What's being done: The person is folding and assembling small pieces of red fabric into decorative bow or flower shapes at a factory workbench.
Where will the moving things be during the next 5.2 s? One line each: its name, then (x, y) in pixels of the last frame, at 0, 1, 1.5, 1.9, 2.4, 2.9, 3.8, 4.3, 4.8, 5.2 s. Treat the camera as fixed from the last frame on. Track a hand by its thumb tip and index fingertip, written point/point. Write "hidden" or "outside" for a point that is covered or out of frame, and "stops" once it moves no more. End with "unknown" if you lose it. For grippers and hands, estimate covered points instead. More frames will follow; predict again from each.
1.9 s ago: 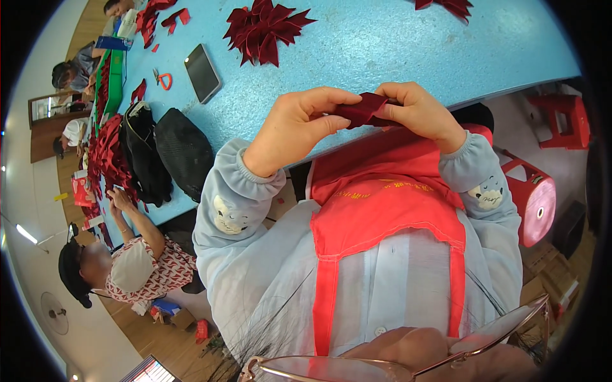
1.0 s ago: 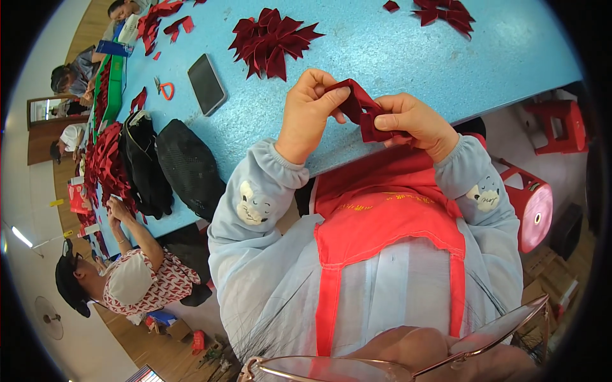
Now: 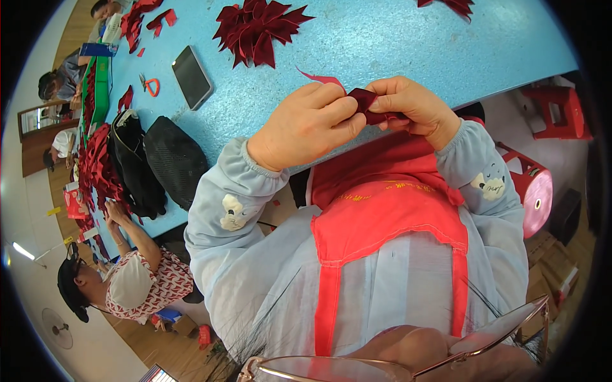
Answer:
dark red velvet ribbon bow: (364, 104) (358, 99) (373, 116) (373, 116) (370, 118) (366, 117) (364, 106) (365, 104) (366, 106) (359, 101)
left hand: (346, 123)/(360, 116) (344, 124)/(360, 114) (358, 124)/(369, 118) (357, 127)/(362, 125) (353, 123)/(360, 126) (353, 123)/(357, 123) (341, 125)/(358, 113) (344, 121)/(359, 112) (356, 117)/(360, 111) (348, 104)/(346, 98)
right hand: (374, 103)/(362, 103) (369, 101)/(357, 99) (371, 108)/(356, 109) (385, 119)/(357, 114) (386, 123)/(356, 117) (375, 119)/(353, 114) (369, 108)/(356, 109) (370, 109)/(353, 107) (366, 103)/(357, 106) (375, 102)/(376, 94)

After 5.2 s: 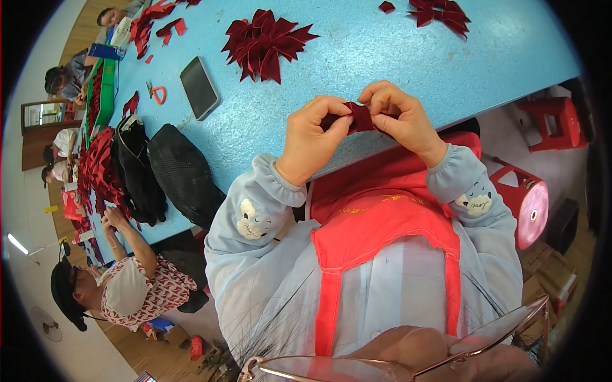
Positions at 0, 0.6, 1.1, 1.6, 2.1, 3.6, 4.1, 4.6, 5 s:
dark red velvet ribbon bow: (360, 117) (348, 109) (353, 114) (358, 114) (360, 114) (342, 114) (342, 108) (330, 114) (321, 106)
left hand: (349, 120)/(348, 114) (339, 111)/(337, 107) (344, 117)/(343, 112) (346, 119)/(349, 113) (354, 119)/(354, 113) (337, 127)/(341, 118) (333, 120)/(335, 110) (320, 125)/(327, 117) (287, 124)/(281, 112)
right hand: (375, 118)/(376, 111) (371, 113)/(368, 114) (373, 115)/(365, 112) (371, 116)/(364, 112) (375, 111)/(370, 105) (376, 112)/(369, 105) (374, 115)/(371, 107) (353, 123)/(354, 110) (342, 103)/(339, 94)

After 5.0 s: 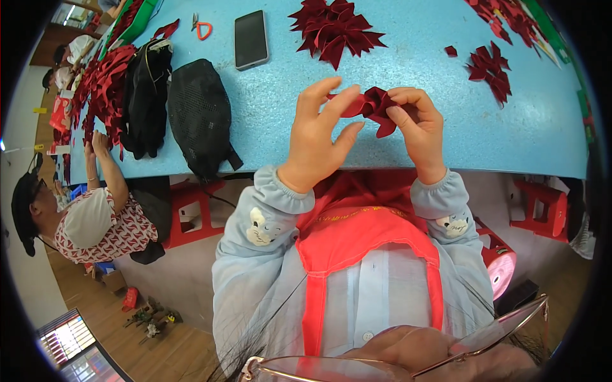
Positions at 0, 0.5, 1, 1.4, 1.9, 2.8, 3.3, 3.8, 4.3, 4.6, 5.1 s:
dark red velvet ribbon bow: (376, 104) (361, 94) (371, 102) (347, 110) (347, 116) (328, 116) (337, 122) (350, 128) (355, 123) (351, 124) (352, 133)
left hand: (345, 105)/(348, 92) (350, 100)/(351, 110) (327, 102)/(338, 102) (339, 116)/(340, 109) (337, 120)/(340, 113) (315, 124)/(319, 117) (331, 129)/(337, 121) (330, 134)/(342, 124) (338, 133)/(347, 121) (338, 134)/(345, 124) (338, 136)/(345, 130)
right hand: (395, 110)/(397, 102) (381, 99)/(381, 93) (389, 102)/(390, 93) (366, 108)/(363, 99) (368, 108)/(363, 103) (359, 115)/(353, 109) (364, 123)/(364, 119) (369, 123)/(370, 124) (379, 118)/(370, 105) (371, 122)/(364, 108) (374, 140)/(371, 131)

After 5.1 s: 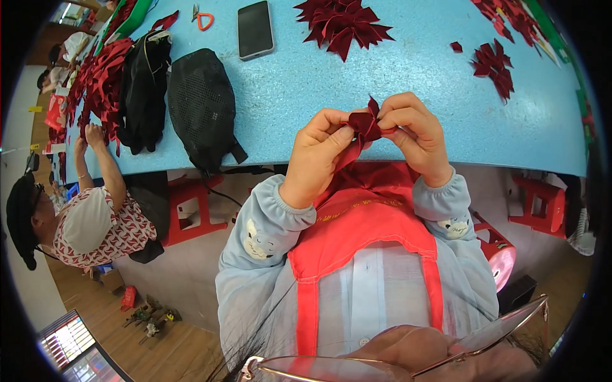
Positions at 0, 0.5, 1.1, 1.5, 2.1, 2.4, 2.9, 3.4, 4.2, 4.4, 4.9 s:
dark red velvet ribbon bow: (364, 125) (364, 122) (360, 122) (362, 121) (361, 119) (372, 132) (375, 118) (351, 117) (361, 118) (355, 123) (361, 126)
left hand: (350, 129)/(356, 122) (350, 121)/(355, 114) (352, 127)/(353, 118) (350, 127)/(348, 116) (353, 130)/(352, 116) (353, 142)/(357, 127) (357, 132)/(360, 123) (341, 115)/(346, 114) (352, 115)/(351, 112) (350, 115)/(348, 111) (351, 120)/(349, 116)
right hand: (386, 132)/(384, 123) (388, 124)/(385, 109) (387, 115)/(386, 112) (384, 123)/(381, 121) (385, 123)/(387, 125) (395, 139)/(391, 131) (383, 140)/(379, 134) (378, 139)/(371, 134) (375, 136)/(375, 125) (365, 144)/(366, 137) (376, 140)/(377, 128)

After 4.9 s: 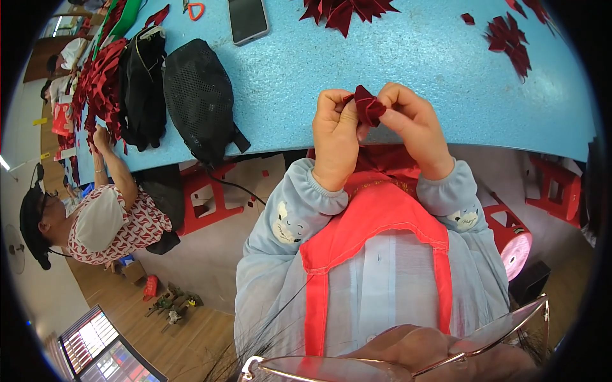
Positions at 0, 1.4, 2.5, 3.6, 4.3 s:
dark red velvet ribbon bow: (367, 107) (359, 103) (364, 106) (364, 109) (352, 109)
left hand: (355, 100)/(354, 96) (349, 95)/(349, 95) (347, 103)/(345, 99) (351, 110)/(349, 107) (336, 104)/(334, 101)
right hand: (384, 122)/(385, 108) (376, 129)/(378, 121) (391, 102)/(376, 103) (379, 113)/(381, 106) (371, 116)/(365, 112)

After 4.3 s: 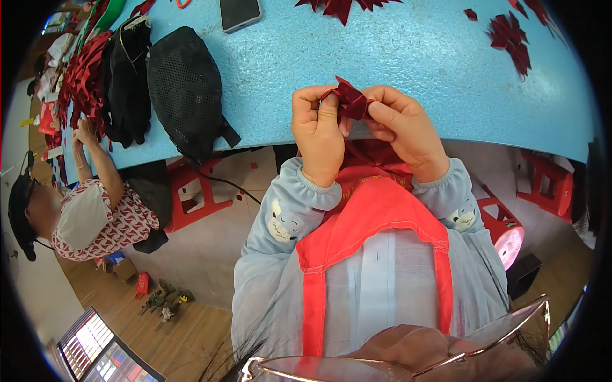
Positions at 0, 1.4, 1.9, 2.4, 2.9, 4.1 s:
dark red velvet ribbon bow: (352, 101) (347, 102) (360, 99) (358, 105) (367, 105) (367, 118)
left hand: (334, 95)/(333, 92) (325, 92)/(323, 91) (337, 104)/(335, 97) (338, 104)/(337, 98) (345, 103)/(343, 95) (347, 107)/(349, 107)
right hand: (372, 109)/(366, 105) (376, 109)/(366, 84) (382, 102)/(376, 77) (384, 109)/(380, 106) (395, 98)/(391, 94) (384, 98)/(379, 99)

